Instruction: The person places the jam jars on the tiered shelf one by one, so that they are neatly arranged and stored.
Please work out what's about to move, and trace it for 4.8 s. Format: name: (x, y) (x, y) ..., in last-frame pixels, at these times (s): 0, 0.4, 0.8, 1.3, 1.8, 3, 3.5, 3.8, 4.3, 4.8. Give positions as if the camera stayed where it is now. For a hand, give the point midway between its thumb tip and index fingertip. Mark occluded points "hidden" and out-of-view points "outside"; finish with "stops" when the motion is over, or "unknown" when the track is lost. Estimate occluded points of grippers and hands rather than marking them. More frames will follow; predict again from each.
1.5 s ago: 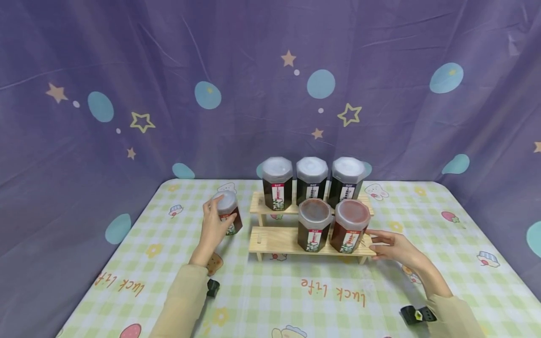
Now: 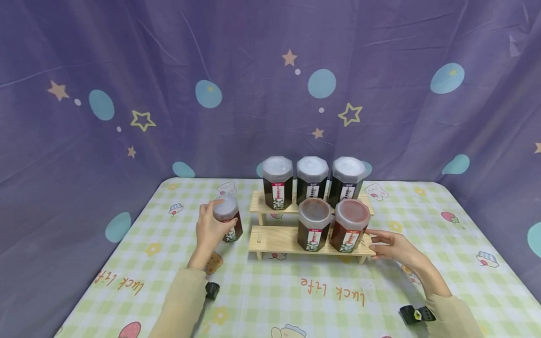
red jam jar with white lid: (228, 218) (227, 222) (228, 222) (230, 222) (234, 220) (262, 221) (270, 223) (275, 224) stops
left hand: (224, 210) (223, 213) (224, 214) (225, 214) (230, 213) (259, 213) (269, 215) (273, 217) stops

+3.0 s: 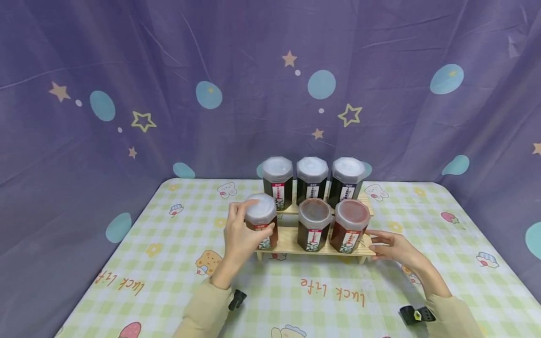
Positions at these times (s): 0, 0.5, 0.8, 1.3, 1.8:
red jam jar with white lid: (262, 222) (270, 223) (275, 224) stops
left hand: (259, 214) (269, 216) (273, 217) stops

